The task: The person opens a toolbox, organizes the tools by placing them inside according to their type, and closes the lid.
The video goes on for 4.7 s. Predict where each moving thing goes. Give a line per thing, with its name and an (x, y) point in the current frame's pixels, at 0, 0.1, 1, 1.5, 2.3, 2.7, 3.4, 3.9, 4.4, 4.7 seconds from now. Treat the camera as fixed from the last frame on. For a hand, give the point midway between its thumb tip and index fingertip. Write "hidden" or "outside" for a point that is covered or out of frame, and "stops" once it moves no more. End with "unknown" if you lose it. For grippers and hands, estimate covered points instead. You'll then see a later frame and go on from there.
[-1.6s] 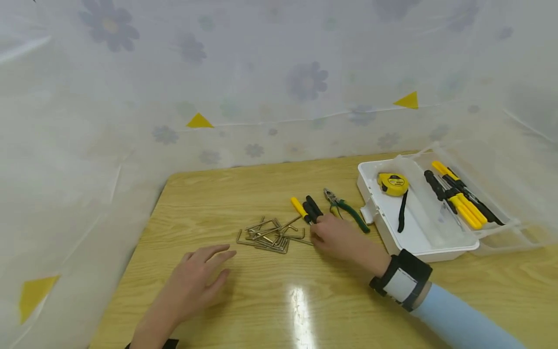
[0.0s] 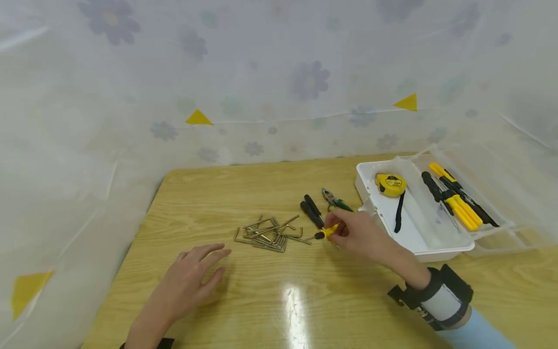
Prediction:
yellow-handled screwdriver: (323, 234) (325, 224) (440, 202) (434, 208) (436, 201) (439, 206) stops
larger black screwdriver: (316, 219) (316, 219) (316, 219) (316, 219) (316, 219) (316, 219) (320, 240) (323, 257) (329, 242) (337, 227)
left hand: (229, 261) (229, 260) (276, 267) (275, 267) (271, 267) (252, 258) (235, 257) stops
right hand: (331, 234) (339, 231) (444, 211) (435, 208) (440, 210) (374, 217) (319, 244) (333, 248) (345, 249) (354, 240)

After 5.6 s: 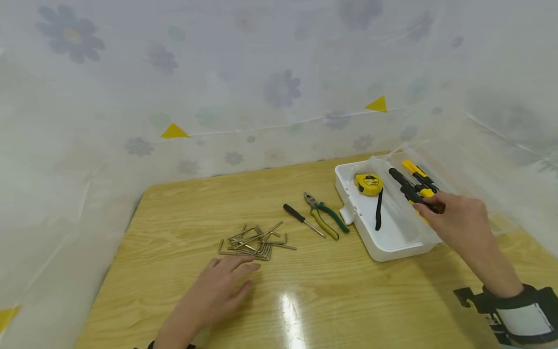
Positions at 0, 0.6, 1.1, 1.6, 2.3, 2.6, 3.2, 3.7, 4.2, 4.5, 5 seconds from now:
larger black screwdriver: (411, 195) (408, 199) (406, 202) (408, 204) (411, 207) stops
smaller black screwdriver: (301, 218) (301, 218) (301, 218) (301, 218) (293, 210) (299, 214) (314, 223) (322, 238) (326, 224) (352, 200) (406, 188)
left hand: (259, 275) (258, 275) (257, 275) (250, 275) (229, 276) (230, 276) (231, 275) (232, 276) (235, 276) (248, 279) (266, 283)
right hand: (425, 208) (420, 209) (415, 206) (394, 205) (291, 221) (286, 223) (314, 225) (337, 246) (342, 235) (367, 215) (417, 202)

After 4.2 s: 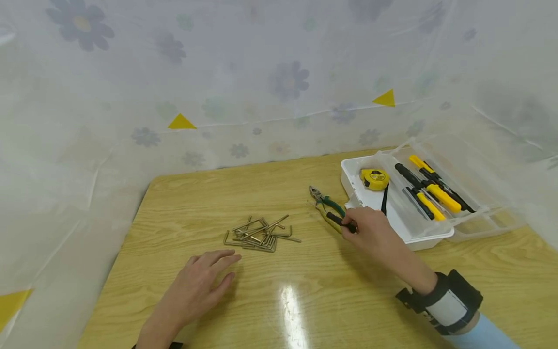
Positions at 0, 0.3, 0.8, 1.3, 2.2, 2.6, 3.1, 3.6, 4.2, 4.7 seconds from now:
smaller black screwdriver: (332, 217) (359, 194) (414, 183) (414, 186) (406, 178) stops
pile of brass hex keys: (258, 234) (258, 234) (258, 234) (258, 234) (258, 234) (258, 234) (258, 234) (259, 235) (285, 232) (291, 233)
left hand: (240, 267) (253, 270) (271, 275) (272, 273) (269, 272) (266, 272) (247, 271) (226, 274) (232, 271) (230, 272)
right hand: (347, 229) (373, 209) (424, 198) (425, 196) (414, 192) (412, 187) (390, 191) (265, 239) (293, 240) (295, 227)

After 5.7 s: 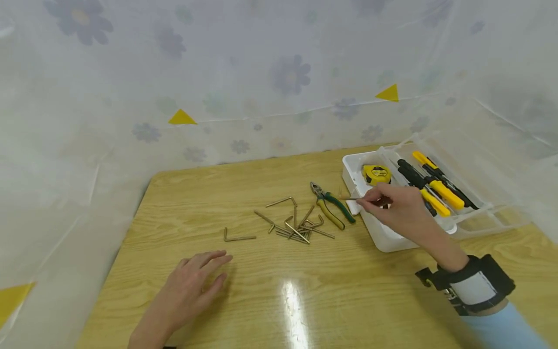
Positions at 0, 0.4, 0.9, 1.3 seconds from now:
brass hex key: (354, 199) (436, 172) (472, 181) (448, 157)
left hand: (231, 267) (248, 270) (292, 277) (292, 279)
right hand: (365, 205) (449, 181) (489, 191) (464, 167)

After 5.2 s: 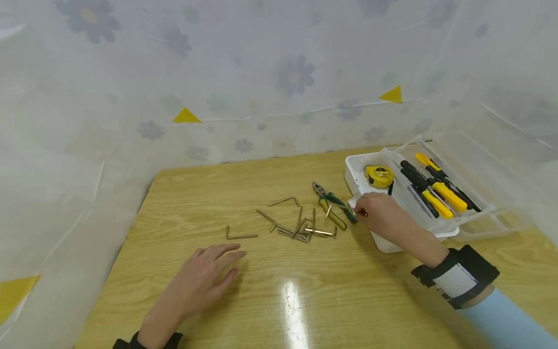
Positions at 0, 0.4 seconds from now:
brass hex key: (340, 207) (399, 164)
left hand: (245, 263) (269, 265)
right hand: (361, 215) (413, 181)

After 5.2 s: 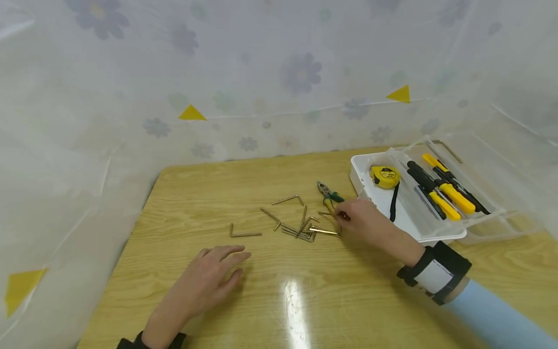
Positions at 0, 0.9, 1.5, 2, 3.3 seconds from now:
brass hex key: (330, 214) (413, 172) (480, 173) (465, 167) hidden
left hand: (248, 264) (279, 272) (282, 273) (280, 272) (267, 268)
right hand: (339, 218) (427, 180) (499, 174) (479, 174) (442, 162)

